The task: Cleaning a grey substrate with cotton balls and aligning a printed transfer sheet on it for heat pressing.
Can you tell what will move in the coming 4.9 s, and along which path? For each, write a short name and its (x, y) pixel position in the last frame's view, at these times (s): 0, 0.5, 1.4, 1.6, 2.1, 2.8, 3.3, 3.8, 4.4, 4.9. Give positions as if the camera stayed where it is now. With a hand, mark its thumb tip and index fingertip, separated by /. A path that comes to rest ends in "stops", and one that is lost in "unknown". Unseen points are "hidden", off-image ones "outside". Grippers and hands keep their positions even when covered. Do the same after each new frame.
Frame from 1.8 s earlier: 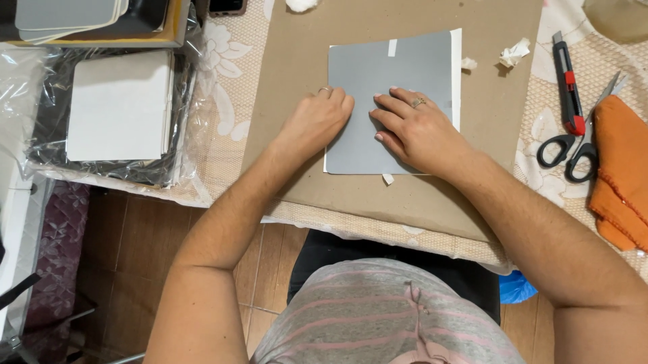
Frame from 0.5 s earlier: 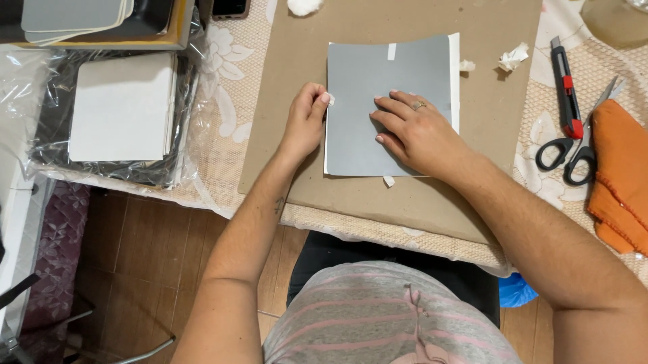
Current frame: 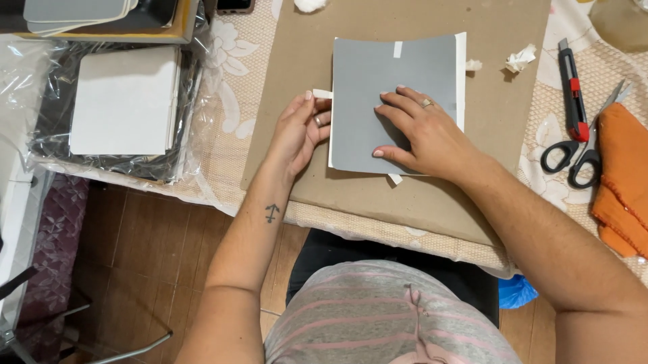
grey square pad: (395, 104) (399, 99) (382, 77) (381, 77) (379, 78) (359, 11) hidden hidden (390, 184) (390, 184)
printed transfer sheet with jack of clubs: (461, 83) (465, 83) (449, 67) (449, 68) (448, 67) (370, 100) (369, 87) (326, 118) (335, 136) (379, 176)
white tape strip: (322, 94) (296, 66) stops
white tape strip: (395, 179) (395, 179) (366, 141) (365, 138) (360, 140) (330, 165) hidden hidden hidden hidden
left hand: (309, 97)/(324, 99) (383, 169)/(363, 136) (379, 146)/(361, 120) (377, 143)/(361, 123) (377, 143)/(373, 139) (356, 158)/(339, 148) (330, 133)/(311, 126) (263, 64)/(258, 51) (354, 73)/(353, 92) (399, 147)/(418, 127)
right hand: (375, 148)/(378, 111) (383, 139)/(385, 125) (386, 139)/(379, 123) (386, 138)/(380, 122) (392, 130)/(384, 117) outside unknown

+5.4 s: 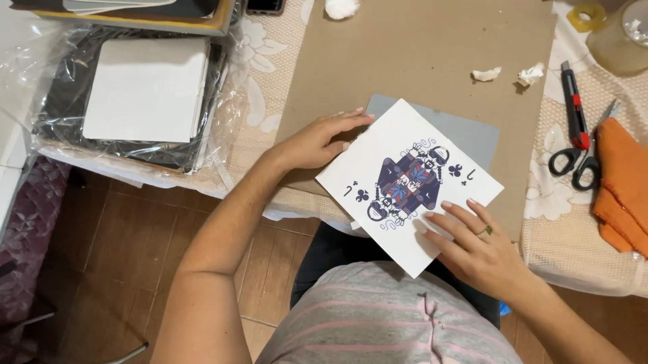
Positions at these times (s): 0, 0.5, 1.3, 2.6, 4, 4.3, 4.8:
grey square pad: (456, 136) (457, 126) (409, 135) (433, 148) stops
printed transfer sheet with jack of clubs: (409, 185) (422, 179) (456, 189) (478, 37) (493, 73) (474, 75) (457, 88)
white tape strip: (425, 34) (425, 34) (425, 34) (425, 34) (508, 54) (502, 52) (493, 56)
left hand: (346, 142)/(373, 118) (354, 146)/(361, 102) (355, 149)/(357, 96) outside (495, 4)/(496, 22) outside/(489, 23) outside/(480, 24)
right hand: (439, 246)/(428, 232) (471, 218)/(464, 218) (541, 227)/(522, 228) (526, 61)/(533, 47) (550, 55)/(534, 64) (556, 51)/(532, 56) (534, 44)/(520, 59)

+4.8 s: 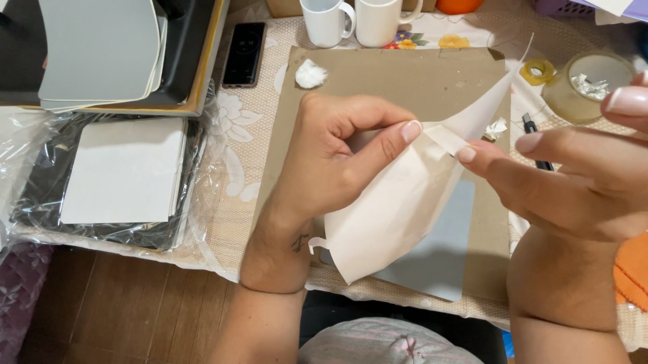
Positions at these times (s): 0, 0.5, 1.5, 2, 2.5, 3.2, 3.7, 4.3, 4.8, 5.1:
printed transfer sheet with jack of clubs: (410, 192) (404, 188) (325, 85) (357, 66) (441, 99) (424, 94) (420, 111) (428, 109) (430, 120) (395, 121)
white tape strip: (316, 244) (316, 244) (316, 244) (316, 244) (316, 244) (469, 134) (503, 132) (514, 124) (531, 117) outside
left hand: (414, 125)/(421, 139) (405, 113)/(412, 123) (258, 36)/(264, 25) (258, 20)/outside (447, 134)/(453, 127) (448, 118)/(453, 86) (462, 147)/(461, 107) (468, 153)/(463, 107) (418, 149)/(475, 155) (440, 144)/(434, 106)
right hand: (476, 148)/(466, 159) (466, 143)/(478, 162) (488, 121)/(510, 86) (439, 126)/(442, 119) (522, 113)/(501, 126) (472, 169)/(479, 143) (524, 110)/(541, 116) (547, 87)/(564, 98) (568, 75)/(581, 87) outside

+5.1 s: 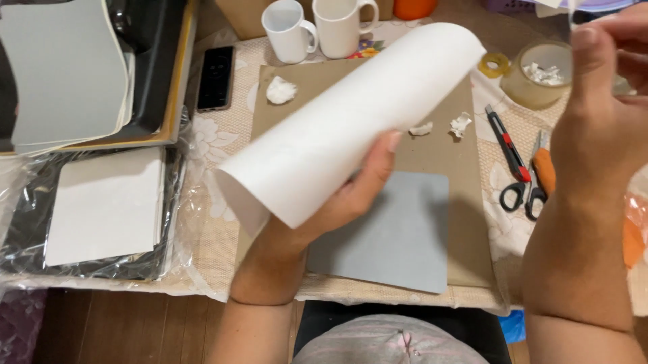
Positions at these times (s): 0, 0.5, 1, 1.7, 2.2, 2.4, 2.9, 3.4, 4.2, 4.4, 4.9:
printed transfer sheet with jack of clubs: (349, 123) (322, 91) (366, 75) (418, 172) (414, 187) (422, 191) (425, 202) (417, 197) (411, 191) (410, 185) (407, 175)
white tape strip: (573, 12) (454, 122) hidden hidden hidden hidden hidden hidden hidden hidden hidden
left hand: (395, 140)/(381, 106) (310, 99)/(305, 79) (265, 79)/(317, 50) (387, 129)/(399, 121) (396, 146)/(399, 148) (394, 143)/(400, 128) (411, 149)/(401, 133) (404, 151)/(388, 158) (402, 151)/(381, 159) (406, 158)/(396, 149) (406, 157)/(390, 162)
right hand: (585, 26)/(583, 34) (446, 139)/(456, 109) (420, 118)/(426, 109) (431, 126)/(445, 111) (416, 154)/(420, 144) (414, 154)/(425, 140) (427, 127)/(441, 131) (425, 121)/(439, 130) (425, 113)/(439, 121) (420, 124)/(436, 129) (407, 132)/(425, 136)

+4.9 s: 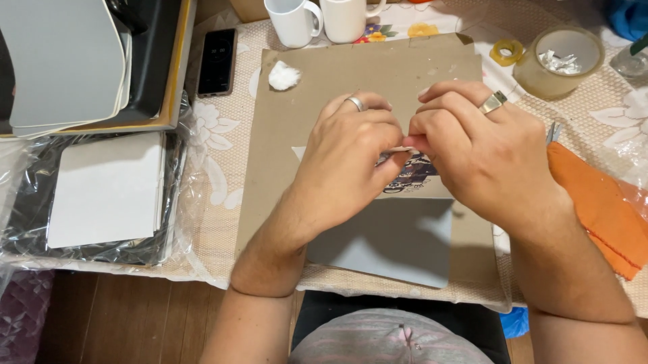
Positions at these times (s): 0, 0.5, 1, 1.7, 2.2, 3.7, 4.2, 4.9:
printed transfer sheet with jack of clubs: (410, 172) (451, 172) (451, 202) (464, 196) (416, 144) (444, 173) (441, 179) (373, 98)
white tape strip: hidden (462, 150) (461, 146) (465, 157) (476, 160) (478, 158) (490, 122) hidden
left hand: (410, 153)/(393, 158) (433, 124)/(426, 137) (456, 153)/(454, 129) (456, 152)/(442, 159) (447, 207)/(456, 184) (454, 228)/(459, 200) (449, 245)/(457, 217) (288, 61)/(286, 44)
right hand: (412, 127)/(430, 131) (476, 135)/(477, 147) (471, 146)/(473, 157) (478, 137)/(482, 150) (496, 130)/(499, 155) (492, 119)/(499, 144) (510, 91)/(513, 121) (460, 132)/(469, 134)

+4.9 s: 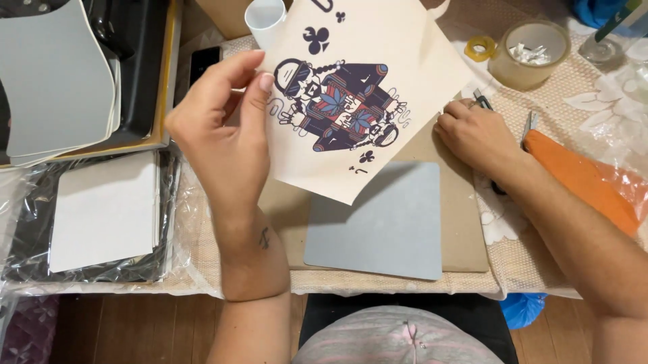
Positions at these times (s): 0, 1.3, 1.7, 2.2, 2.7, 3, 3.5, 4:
printed transfer sheet with jack of clubs: (346, 101) (335, 48) (386, 90) (366, 80) (338, 98) (337, 107) (339, 123) (342, 125)
white tape strip: (439, 9) (439, 9) (439, 9) (382, 136) (396, 122) (402, 119) (414, 113) (416, 115)
left hand: (262, 73)/(259, 57) (313, 132)/(329, 128) (356, 121)/(376, 95) (354, 121)/(356, 94) (376, 140)/(367, 92) (381, 145)/(373, 94) (396, 153)/(385, 106) (402, 156)/(386, 107)
right hand: (443, 127)/(452, 129) (461, 43)/(462, 54) (425, 115)/(408, 125) (378, 137)/(387, 138) (397, 107)/(415, 97) (402, 99)/(425, 92) (413, 92)/(437, 85) (418, 84)/(442, 79)

